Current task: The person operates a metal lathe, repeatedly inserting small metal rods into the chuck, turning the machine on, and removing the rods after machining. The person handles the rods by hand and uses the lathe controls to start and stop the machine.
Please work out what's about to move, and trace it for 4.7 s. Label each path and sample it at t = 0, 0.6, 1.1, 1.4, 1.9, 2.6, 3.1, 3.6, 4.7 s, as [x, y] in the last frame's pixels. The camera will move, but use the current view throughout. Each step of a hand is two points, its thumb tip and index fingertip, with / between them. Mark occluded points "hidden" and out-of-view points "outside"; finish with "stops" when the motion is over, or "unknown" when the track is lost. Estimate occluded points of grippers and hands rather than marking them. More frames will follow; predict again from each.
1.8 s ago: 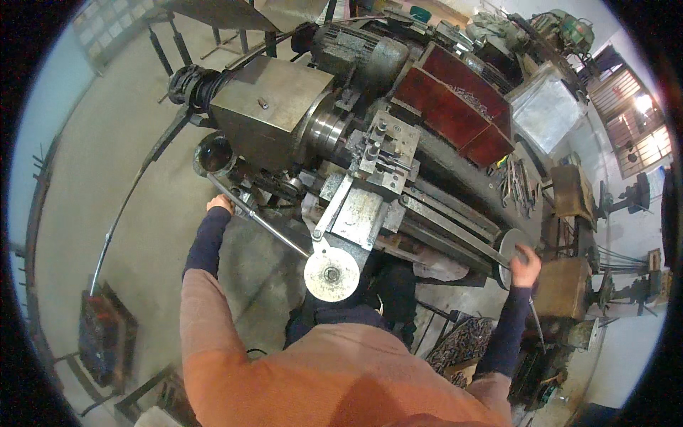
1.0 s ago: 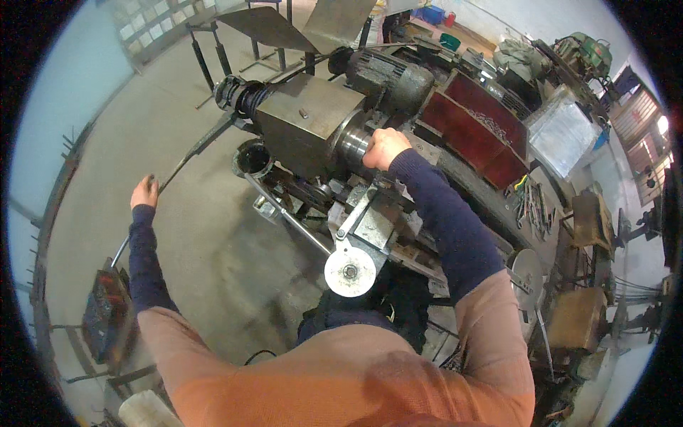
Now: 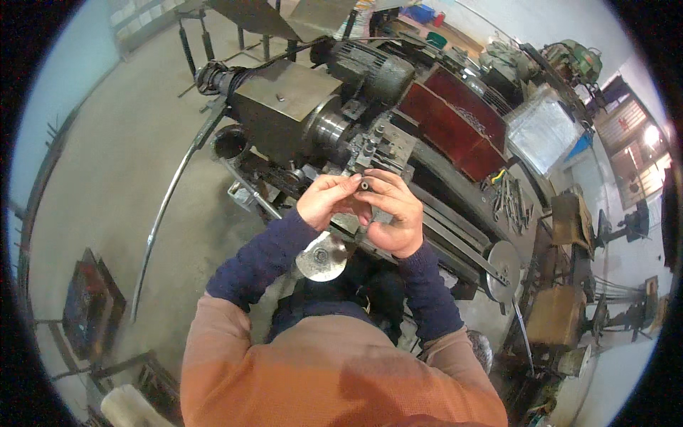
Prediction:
small hollow metal rod: [365, 186] [358, 212] [358, 220] [359, 220] [362, 224] [371, 238] [375, 244] [367, 143] [350, 145]
long curved collet lever: [171, 190] [171, 190] [171, 190] [171, 190] [171, 190] [171, 190] [171, 190] [171, 190] [148, 153]
left hand: [351, 177]/[363, 194] [354, 218]/[350, 215] [351, 224]/[346, 221] [359, 217]/[353, 227] [357, 215]/[358, 232] [367, 243]/[373, 237] [366, 242]/[373, 244] [226, 171]/[233, 157] [130, 179]/[128, 177]
right hand: [373, 219]/[362, 194] [372, 244]/[363, 222] [372, 250]/[359, 230] [367, 251]/[359, 229] [373, 253]/[362, 232] [399, 258]/[373, 249] [408, 259]/[380, 257] [380, 172]/[370, 155] [355, 153]/[353, 146]

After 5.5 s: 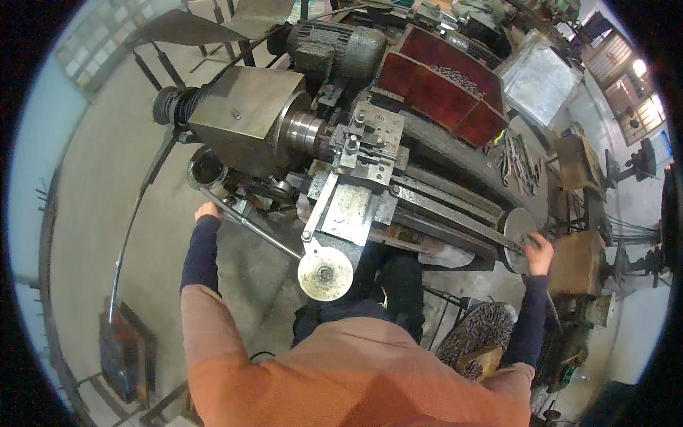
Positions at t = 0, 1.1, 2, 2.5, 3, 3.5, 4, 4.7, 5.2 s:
long curved collet lever: [139, 201] [139, 201] [139, 201] [139, 201] [139, 201] [139, 201] [139, 201] [147, 230] [152, 253]
steel cross-slide lever with round disc: [257, 227] [262, 235] [252, 275] [251, 272] [247, 274] stops
thin carriage feed lever on grey wheel: [554, 310] [522, 304] [523, 304] [522, 303] [545, 284] [551, 302] stops
left hand: [217, 211]/[213, 205] [221, 190]/[220, 189] [198, 262]/[198, 262] [196, 256]/[200, 257] [192, 264]/[191, 274] [223, 209]/[216, 204] [233, 215]/[226, 210] [139, 257]/[139, 266] [269, 215]/[281, 218]
right hand: [526, 246]/[528, 232] [515, 319]/[521, 322] [515, 321]/[521, 326] [513, 322]/[521, 323] [540, 288]/[545, 289] [515, 296]/[528, 286] [534, 244]/[537, 230] [328, 137]/[332, 129] [363, 233]/[336, 208]

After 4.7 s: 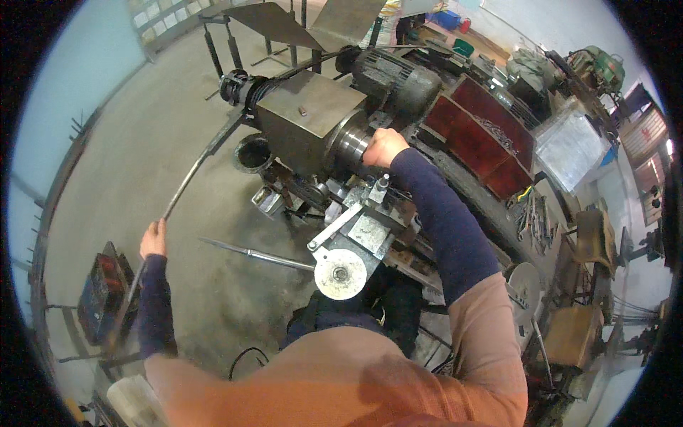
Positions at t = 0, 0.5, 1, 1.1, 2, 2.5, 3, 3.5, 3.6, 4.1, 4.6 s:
small hollow metal rod: hidden [368, 204] [372, 213] [376, 219] [365, 156] hidden hidden hidden hidden hidden hidden
long curved collet lever: [179, 192] [188, 207] [188, 207] [188, 207] [192, 194] [163, 169] [177, 164] stops
thin carriage feed lever on grey wheel: [542, 350] [542, 350] [542, 350] [542, 350] [542, 350] [542, 350] [542, 350] [538, 336] [539, 341] [516, 357] [512, 357]
left hand: [161, 216]/[156, 225] [308, 205]/[316, 212] [372, 211]/[377, 218] [373, 216]/[374, 221] [186, 234]/[177, 226] [146, 190]/[143, 185] [258, 205]/[254, 196] [244, 196]/[245, 189] [237, 204]/[236, 192] [200, 228]/[198, 230] [199, 220]/[198, 219]
right hand: [370, 156]/[374, 151] [387, 240]/[369, 213] [383, 252]/[376, 225] [383, 253]/[374, 228] [372, 161]/[371, 156] [374, 162]/[373, 158] [501, 241]/[500, 222] [534, 341]/[543, 332] [530, 353]/[540, 345] [508, 368]/[512, 370] [502, 369]/[506, 375]

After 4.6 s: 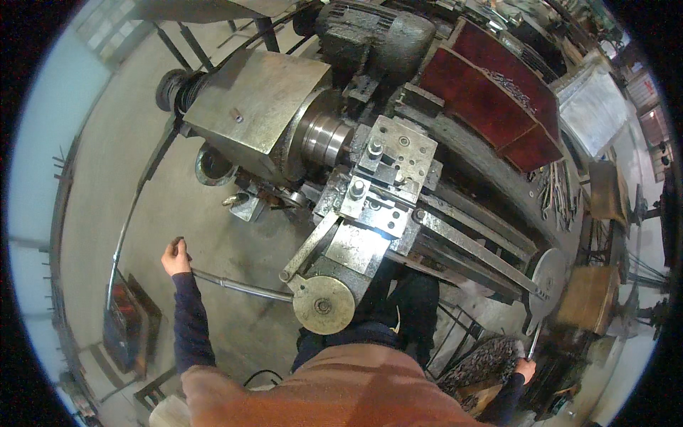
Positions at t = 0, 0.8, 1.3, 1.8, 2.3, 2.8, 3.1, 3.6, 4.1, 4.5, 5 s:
small hollow metal rod: hidden hidden hidden hidden hidden hidden hidden hidden hidden [351, 152] [384, 277]
long curved collet lever: [137, 197] [137, 197] [137, 197] [137, 197] [137, 197] [137, 197] [137, 197] [137, 197] [148, 215] [139, 241] [143, 250]
thin carriage feed lever on grey wheel: [533, 346] [535, 343] [534, 344] [531, 343] [542, 338] [561, 343] [559, 351] stops
left hand: [181, 239]/[181, 237] [181, 234]/[182, 232] [180, 249]/[179, 248] [180, 237]/[180, 235] [182, 253]/[180, 251] [225, 202]/[218, 194] [253, 197]/[246, 197] [225, 194]/[220, 184] [145, 237]/[147, 248] [178, 252]/[171, 250] [367, 263]/[381, 270]
right hand: [522, 357]/[526, 363] [523, 359]/[528, 363] [522, 359]/[529, 362] [520, 358]/[525, 361] [536, 348]/[541, 352] [546, 334]/[562, 330] [531, 344]/[540, 338] [512, 195]/[509, 163] [345, 147]/[350, 138] [371, 188]/[362, 172] [390, 311]/[391, 307]

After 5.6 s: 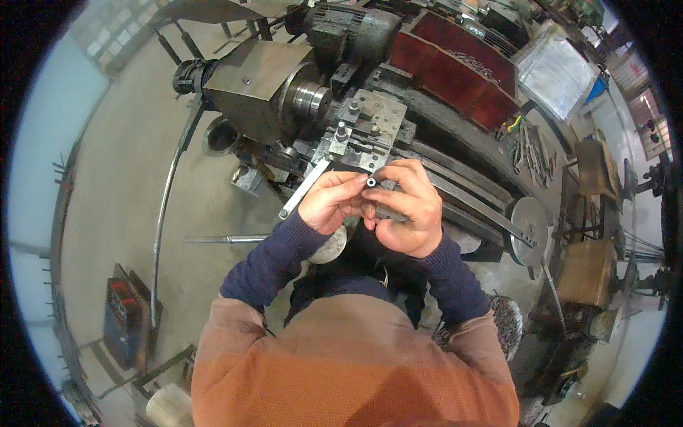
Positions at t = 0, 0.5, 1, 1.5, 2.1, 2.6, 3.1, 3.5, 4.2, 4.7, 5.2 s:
small hollow metal rod: [371, 183] [456, 100] hidden hidden hidden hidden hidden hidden hidden hidden hidden
small hollow metal rod: [246, 81] [246, 81] [246, 79] [315, 158] [343, 203] [338, 109] [333, 111] [342, 113] hidden hidden hidden
long curved collet lever: [171, 176] [171, 176] [171, 176] [171, 176] [171, 176] [161, 178] [166, 185] [142, 168] stops
thin carriage feed lever on grey wheel: [555, 296] [555, 296] [555, 296] [555, 296] [555, 296] [555, 296] [555, 296] [555, 296] [555, 296] [549, 271] hidden
left hand: [359, 174]/[373, 191] [285, 143]/[293, 139] [245, 82]/[247, 68] [307, 164]/[316, 153] [335, 209]/[341, 198] [163, 197]/[157, 181] [169, 225]/[160, 222] [128, 198]/[127, 194] [242, 183]/[242, 171] [233, 172]/[237, 165] [200, 195]/[198, 184]
right hand: [381, 209]/[375, 191] [463, 129]/[457, 106] [463, 147]/[462, 118] [415, 216]/[406, 181] [364, 226]/[347, 214] [349, 113]/[347, 106] [341, 117]/[338, 111] [348, 119]/[343, 113] [521, 223]/[520, 209] [555, 268]/[554, 262] [521, 401]/[524, 398]

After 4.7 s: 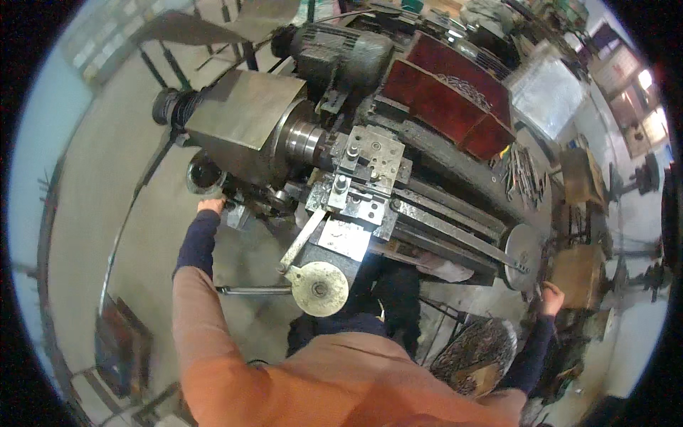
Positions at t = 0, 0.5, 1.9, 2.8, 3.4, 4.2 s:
thin carriage feed lever on grey wheel: [543, 296] hidden [529, 306] [523, 318] stops
left hand: [221, 206]/[224, 197] [188, 231]/[185, 218] [179, 281]/[181, 273] [175, 265]/[176, 256] stops
right hand: [548, 289]/[547, 283] outside [525, 319]/[530, 323] [516, 333]/[520, 335] stops

